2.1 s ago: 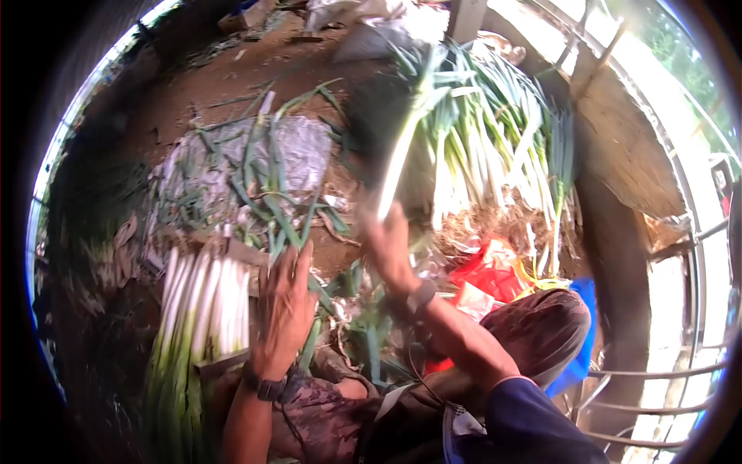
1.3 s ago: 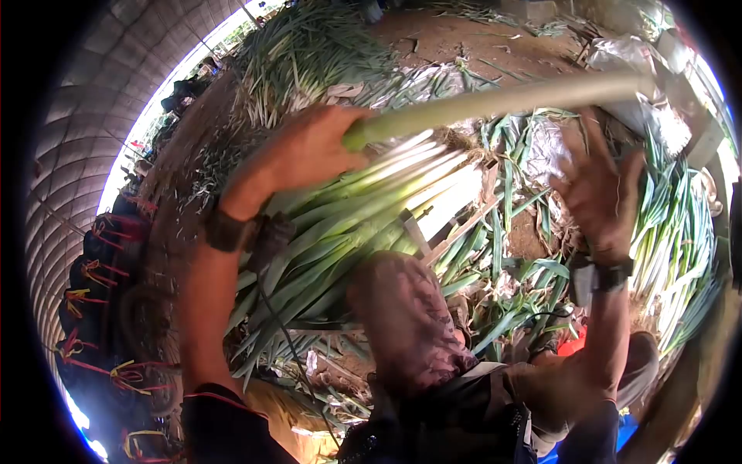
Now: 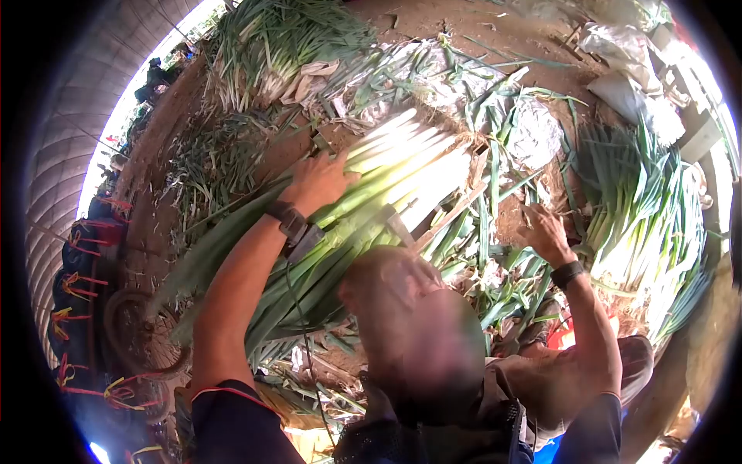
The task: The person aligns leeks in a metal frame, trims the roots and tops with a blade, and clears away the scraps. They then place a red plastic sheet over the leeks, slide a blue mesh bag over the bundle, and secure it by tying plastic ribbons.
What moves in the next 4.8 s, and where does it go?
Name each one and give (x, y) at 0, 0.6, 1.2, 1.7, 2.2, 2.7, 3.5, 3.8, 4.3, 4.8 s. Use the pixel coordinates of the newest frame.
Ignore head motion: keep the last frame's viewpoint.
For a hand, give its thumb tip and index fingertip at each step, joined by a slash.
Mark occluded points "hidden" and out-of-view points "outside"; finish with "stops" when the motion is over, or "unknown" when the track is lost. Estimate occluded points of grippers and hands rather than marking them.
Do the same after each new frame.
metal clamp frame with lever: (400, 230) (400, 230) (400, 230) (400, 230) (400, 230) (400, 230) (400, 230) (400, 230) (400, 230) (388, 257)
left hand: (353, 177)/(342, 148) (324, 192)/(334, 163) (317, 191)/(324, 165) (324, 205)/(318, 183) (264, 274)/(239, 251) (191, 280)/(189, 276) (270, 188)/(256, 209) (245, 214)/(229, 233) (302, 171)/(302, 170) (301, 166)/(301, 157)
right hand: (521, 227)/(525, 204) (396, 158)/(396, 137) (369, 171)/(378, 135) (375, 184)/(376, 146) (378, 180)/(374, 146) (378, 178)/(376, 146) (373, 176)/(376, 146) unknown

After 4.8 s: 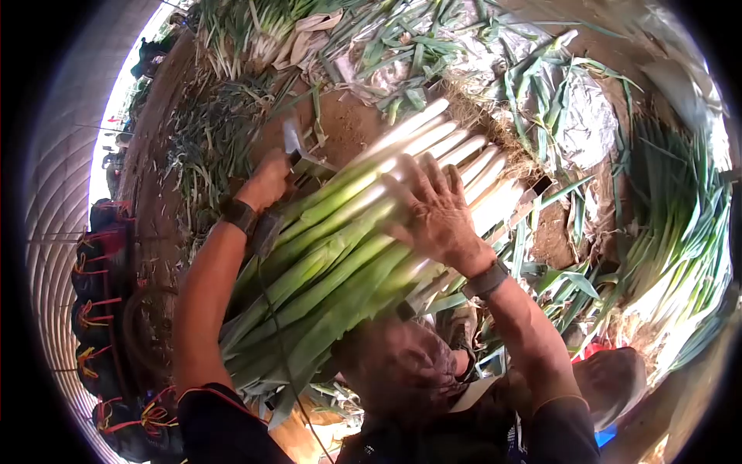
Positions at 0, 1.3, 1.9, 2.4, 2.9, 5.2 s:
metal clamp frame with lever: (403, 307) (358, 273) (359, 275) (362, 272) (392, 290) (391, 323)
left hand: (291, 179)/(291, 166) (441, 348)/(440, 337) (440, 347)/(442, 334) (449, 339)/(446, 332) (461, 333)/(463, 331) (456, 327)/(449, 324)
right hand: (383, 222)/(387, 168) (420, 295)/(396, 244) (453, 298)/(394, 248) (514, 264)/(398, 271) (597, 280)/(602, 268) (639, 310)/(630, 300)

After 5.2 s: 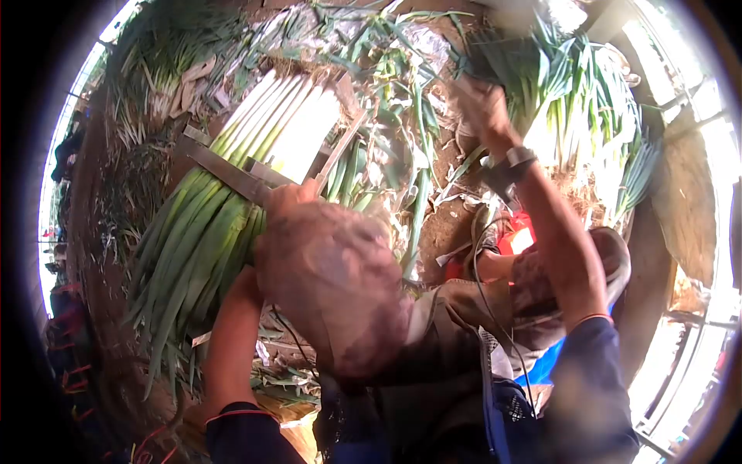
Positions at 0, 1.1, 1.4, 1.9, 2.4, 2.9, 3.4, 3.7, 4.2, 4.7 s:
bundle of aligned leeks: (238, 174) (238, 174) (238, 174) (238, 174) (249, 192) (261, 170) (256, 206) (271, 167) (275, 162) (250, 164)
metal clamp frame with lever: (246, 183) (246, 184) (245, 185) (242, 190) (245, 203) (253, 205) (239, 253) (249, 206) (254, 205) (247, 197)
metal end plate with two prongs: (342, 93) (342, 93) (342, 93) (342, 93) (376, 107) (372, 148) (372, 130) (490, 77) (540, 87) (537, 87)
left hand: (314, 192)/(308, 193) (319, 200)/(310, 197) (320, 189)/(304, 193) (326, 208)/(316, 207) (336, 249)/(333, 234) (328, 263)/(331, 245) (321, 310)/(324, 301) (330, 261)/(331, 253) (330, 267)/(329, 253) (317, 244)/(316, 249)
right hand: (459, 89)/(453, 96) (565, 98)/(557, 117) (550, 95)/(542, 108) (511, 115)/(511, 126) (440, 103)/(433, 96) (401, 145)/(388, 130) (396, 100)/(391, 114) (502, 101)/(495, 102) (544, 99)/(542, 110) outside

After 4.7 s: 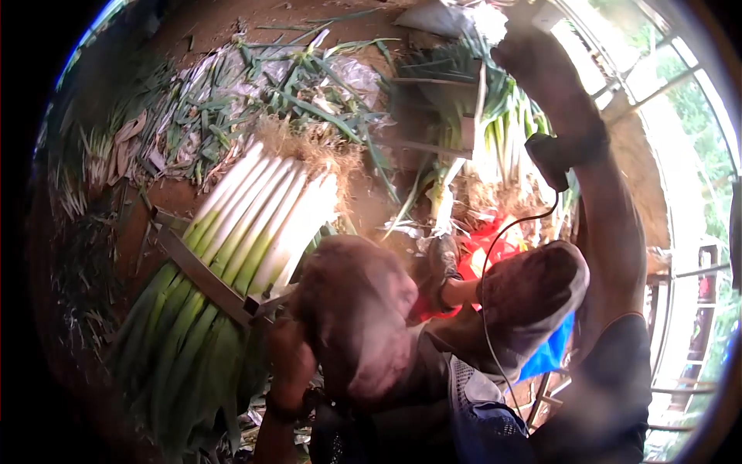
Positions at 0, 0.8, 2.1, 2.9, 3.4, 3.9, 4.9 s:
red plastic bag: (489, 249) (489, 249) (518, 299) (597, 272) (624, 283) (541, 271) (532, 295)
left hand: (305, 326)/(305, 330) (276, 317)/(259, 294) (374, 316)/(377, 305) (506, 313)/(518, 289) (556, 309)/(556, 297) (543, 283)/(539, 274) (531, 285)/(519, 294)
right hand: (515, 33)/(511, 35) (545, 300)/(551, 290) (527, 288)/(527, 281) (621, 270)/(609, 248) (667, 286)/(654, 259) (564, 271)/(549, 257) (542, 316)/(529, 296)

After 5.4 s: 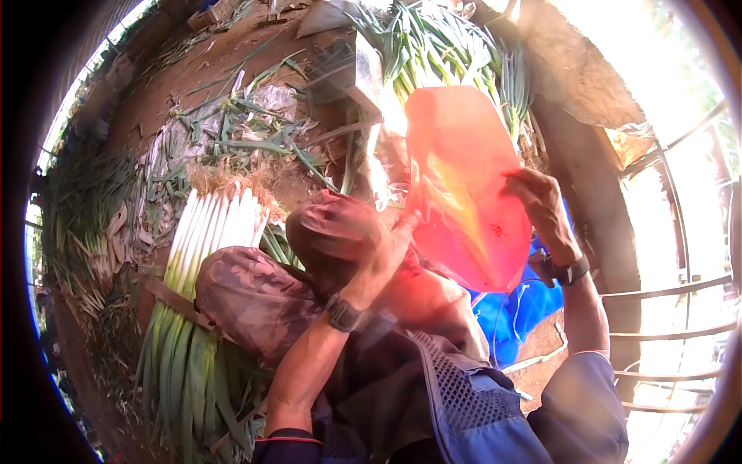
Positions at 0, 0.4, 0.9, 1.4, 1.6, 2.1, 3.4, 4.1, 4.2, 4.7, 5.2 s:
red plastic bag: (466, 191) (461, 205) (461, 215) (456, 229) (455, 227) (437, 198) (238, 122) (190, 143) (201, 147) (226, 188) (233, 215)
left hand: (419, 208)/(419, 228) (415, 235)/(408, 227) (431, 182)/(405, 139) (425, 185)/(395, 154) (417, 177)/(397, 147) (383, 158)/(390, 130) (134, 186)/(123, 177) (132, 175)/(132, 163) (144, 167)/(148, 154) (189, 172)/(194, 176) (199, 200)/(204, 201)
right hand: (513, 182)/(504, 178) (530, 179)/(525, 170) (501, 218)/(496, 209) (492, 233)/(488, 225) (495, 234)/(491, 225) (516, 207)/(510, 198) (335, 10)/(321, 16) (235, 94)/(235, 96) (248, 104)/(248, 108) (262, 161)/(264, 166) (277, 217)/(270, 229)

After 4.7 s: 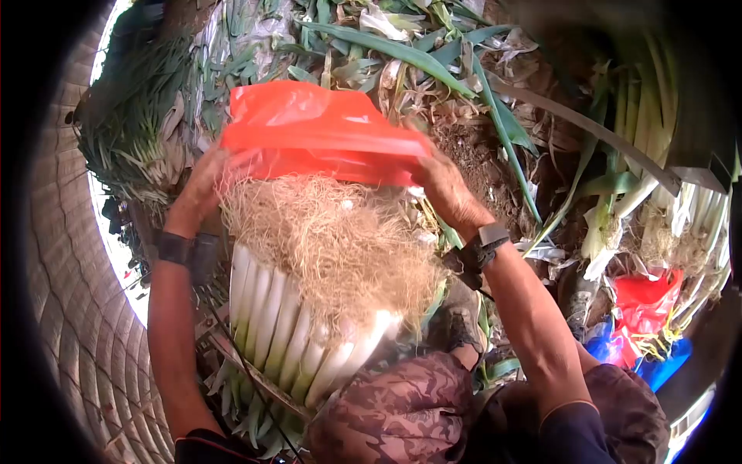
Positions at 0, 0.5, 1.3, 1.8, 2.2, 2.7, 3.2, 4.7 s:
red plastic bag: (322, 133) (335, 189) (326, 193) (319, 230) (328, 228) (393, 411) stops
blue mesh bag: (632, 357) (632, 357) (632, 357) (632, 357) (632, 357) (632, 357) (632, 357) outside
left hand: (228, 141)/(247, 131) (259, 220)/(273, 203) (217, 210)/(220, 198) (216, 250)/(219, 239) (209, 309)/(208, 288) outside outside unknown
right hand: (414, 146)/(412, 124) (422, 264)/(403, 268) (334, 351)/(351, 320) (336, 392)/(329, 387) unknown

